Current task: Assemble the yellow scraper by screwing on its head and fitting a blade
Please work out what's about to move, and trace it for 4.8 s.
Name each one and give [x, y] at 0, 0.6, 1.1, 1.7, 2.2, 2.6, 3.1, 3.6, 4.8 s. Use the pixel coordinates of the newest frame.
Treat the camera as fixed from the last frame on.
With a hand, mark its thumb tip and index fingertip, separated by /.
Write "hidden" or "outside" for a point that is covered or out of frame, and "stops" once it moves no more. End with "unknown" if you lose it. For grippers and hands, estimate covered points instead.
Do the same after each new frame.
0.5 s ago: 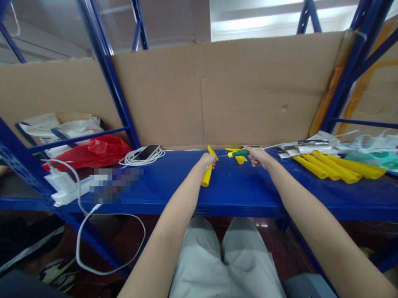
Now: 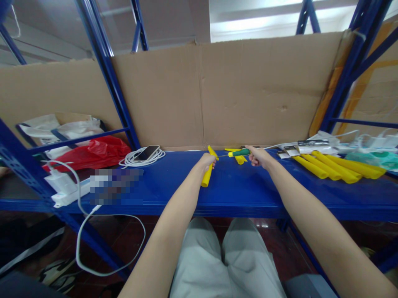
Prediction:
green and yellow screwdriver: [236, 153] [237, 151] [236, 151] [237, 151] [237, 154] [227, 165] stops
left hand: [216, 158]/[217, 158] [219, 158]/[219, 158] [217, 158]/[219, 157] [218, 158]/[220, 157] [211, 158]/[213, 158] [215, 158]/[217, 147] [218, 163]/[224, 155] stops
right hand: [246, 146]/[248, 156] [247, 144]/[247, 152] [246, 143]/[249, 152] [246, 141]/[253, 146] [241, 144]/[247, 148] [234, 164]/[237, 161] [256, 155]/[252, 152] [256, 157]/[254, 154] unknown

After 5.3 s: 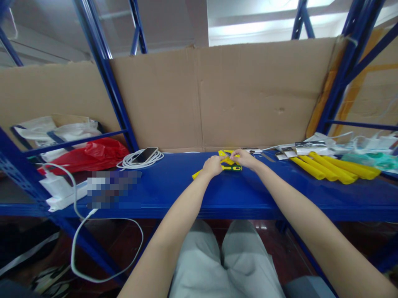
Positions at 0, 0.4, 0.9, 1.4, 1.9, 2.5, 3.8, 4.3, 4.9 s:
yellow plastic scraper: [211, 166] [212, 166] [212, 167] [213, 164] [217, 163] [216, 163] [218, 163] [218, 164] [221, 167]
left hand: [220, 166]/[227, 156] [221, 165]/[229, 156] [220, 165]/[229, 157] [221, 163]/[227, 153] [221, 165]/[229, 153] [222, 158]/[225, 144] [222, 158]/[218, 148] [224, 159]/[220, 148] [227, 162]/[226, 152]
right hand: [231, 158]/[230, 160] [231, 159]/[229, 162] [230, 159]/[229, 160] [231, 154]/[230, 150] [235, 155]/[232, 150] [261, 156]/[258, 151] [262, 161]/[261, 158] [257, 161]/[256, 161] [250, 161]/[246, 163]

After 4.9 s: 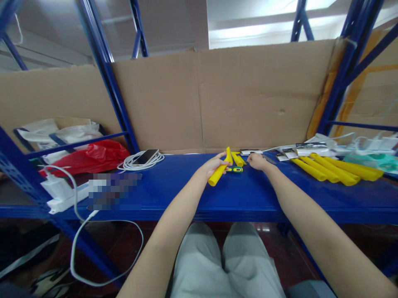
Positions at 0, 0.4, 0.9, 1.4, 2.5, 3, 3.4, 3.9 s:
green and yellow screwdriver: [229, 170] [229, 170] [229, 170] [229, 170] [229, 170] [229, 170] [227, 169] [234, 156]
left hand: [227, 163]/[227, 153] [227, 164]/[228, 153] [229, 164]/[230, 154] [229, 162]/[228, 152] [230, 162]/[231, 152] [224, 159]/[222, 150] [219, 160]/[216, 153] [219, 161]/[216, 153]
right hand: [250, 162]/[247, 164] [235, 155]/[235, 159] [234, 151]/[233, 153] [231, 153]/[231, 154] [232, 151]/[235, 151] [231, 158]/[234, 158] [235, 172]/[236, 168] [237, 148]/[242, 152]

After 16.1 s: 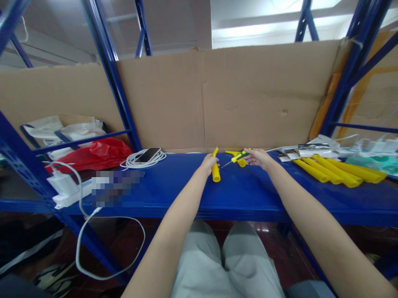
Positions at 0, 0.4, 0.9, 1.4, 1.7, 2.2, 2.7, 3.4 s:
green and yellow screwdriver: [237, 157] [232, 163] [236, 168] [243, 169] stops
left hand: [218, 160]/[214, 153] [218, 162]/[211, 154] [218, 162]/[212, 155] [220, 165]/[218, 158] [219, 166]/[221, 159] [220, 165]/[224, 161] [220, 165]/[224, 162] [221, 148]/[220, 146]
right hand: [243, 150]/[244, 153] [238, 158]/[241, 162] [242, 169]/[251, 172] [255, 172]/[252, 166] [259, 170]/[252, 166] [263, 161]/[262, 158] unknown

